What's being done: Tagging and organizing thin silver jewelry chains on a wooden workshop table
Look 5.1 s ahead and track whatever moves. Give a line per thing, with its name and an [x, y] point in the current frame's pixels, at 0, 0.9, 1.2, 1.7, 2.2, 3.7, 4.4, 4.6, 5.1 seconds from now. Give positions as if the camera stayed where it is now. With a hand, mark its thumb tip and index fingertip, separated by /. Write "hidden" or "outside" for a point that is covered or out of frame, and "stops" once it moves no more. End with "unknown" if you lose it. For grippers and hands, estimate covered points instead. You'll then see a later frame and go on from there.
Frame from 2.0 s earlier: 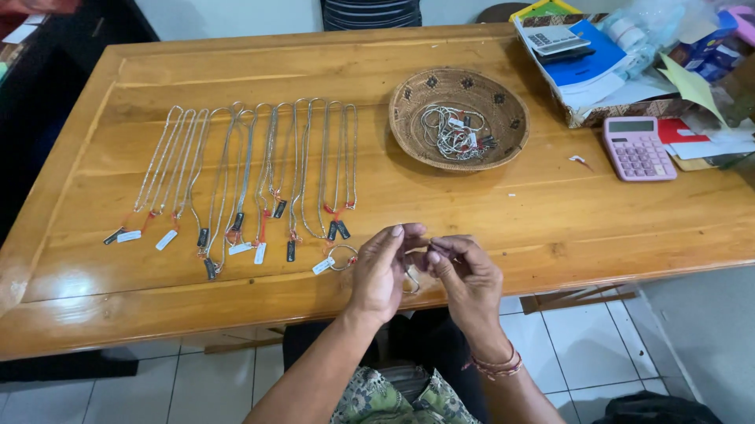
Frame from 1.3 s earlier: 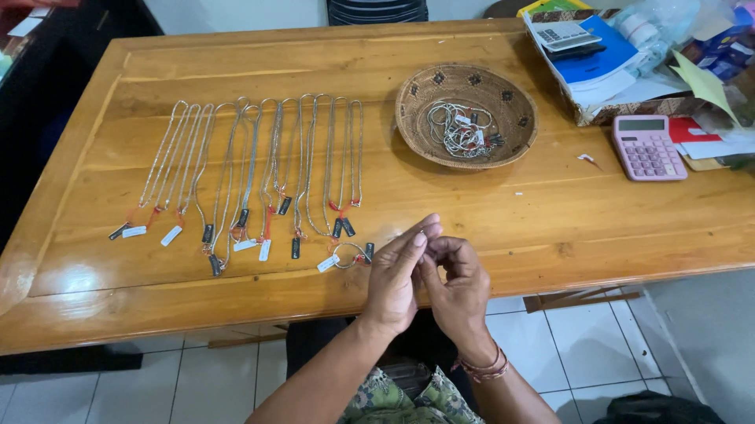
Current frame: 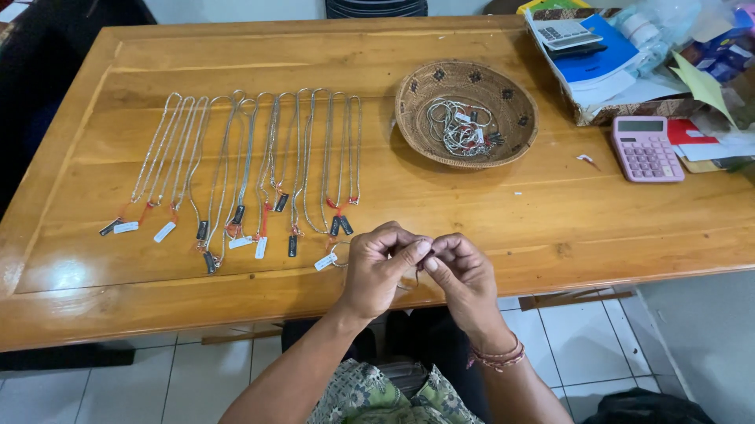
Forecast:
silver chain with red string and tag: [413, 273] [411, 265] [415, 248] [403, 230] [358, 184] [333, 205] [359, 298] [364, 319] [388, 333]
small dark red cloth: [425, 259] [416, 263] [410, 263] [405, 254] [412, 260] [437, 237] stops
left hand: [429, 242]/[428, 246] [425, 239]/[424, 247] [411, 215]/[410, 222] [378, 173]/[378, 183] [266, 69]/[263, 77] [312, 45]/[309, 55] [243, 288]/[246, 282] [330, 282]/[330, 279] [399, 282]/[391, 283]
right hand: [428, 259]/[433, 251] [423, 260]/[427, 257] [418, 264]/[429, 262] [411, 254]/[421, 255] [418, 260]/[427, 263] [377, 243]/[375, 256] [427, 207]/[409, 211] [415, 244]/[395, 236] [394, 290]/[383, 270]

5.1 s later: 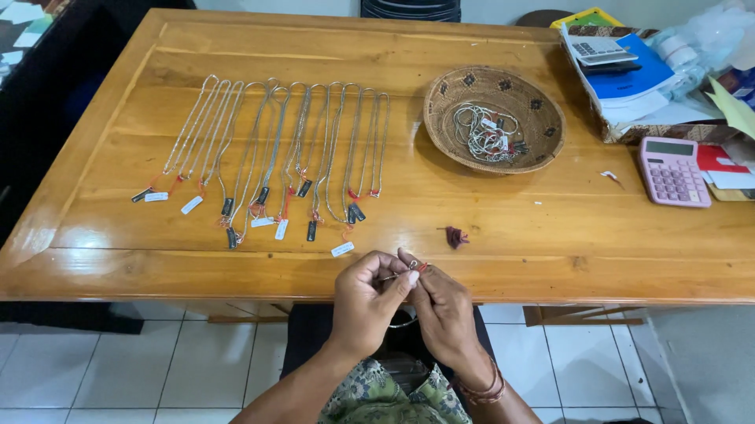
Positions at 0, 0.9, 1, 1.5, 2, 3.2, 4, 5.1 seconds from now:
silver chain with red string and tag: [399, 323] [403, 305] [409, 308] [408, 308] [408, 305] [404, 275] [403, 305] [393, 299]
left hand: [413, 274]/[406, 275] [402, 279]/[406, 275] [398, 279]/[406, 267] [400, 290]/[401, 253] [398, 297]/[401, 259] [361, 255]/[374, 264] [399, 284]/[394, 309] [335, 283]/[341, 284]
right hand: [408, 282]/[399, 261] [403, 286]/[399, 272] [408, 287]/[404, 280] [414, 289]/[411, 282] [413, 295]/[410, 293] [453, 272]/[452, 256] [409, 293]/[407, 282] [448, 296]/[447, 304]

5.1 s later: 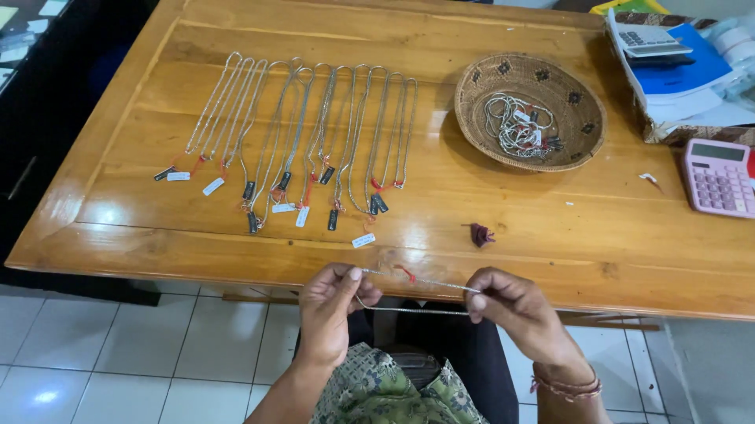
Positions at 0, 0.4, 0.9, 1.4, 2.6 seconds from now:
silver chain with red string and tag: [416, 297] [425, 297] [439, 307] [440, 234] [427, 157]
left hand: [357, 276]/[362, 277] [383, 305]/[375, 282] [416, 287]/[427, 288] [385, 262]/[389, 275] [449, 221]/[427, 193]
right hand: [474, 299]/[472, 306] [454, 264]/[448, 268] [451, 272]/[454, 275] [493, 180]/[493, 189] [425, 112]/[440, 124]

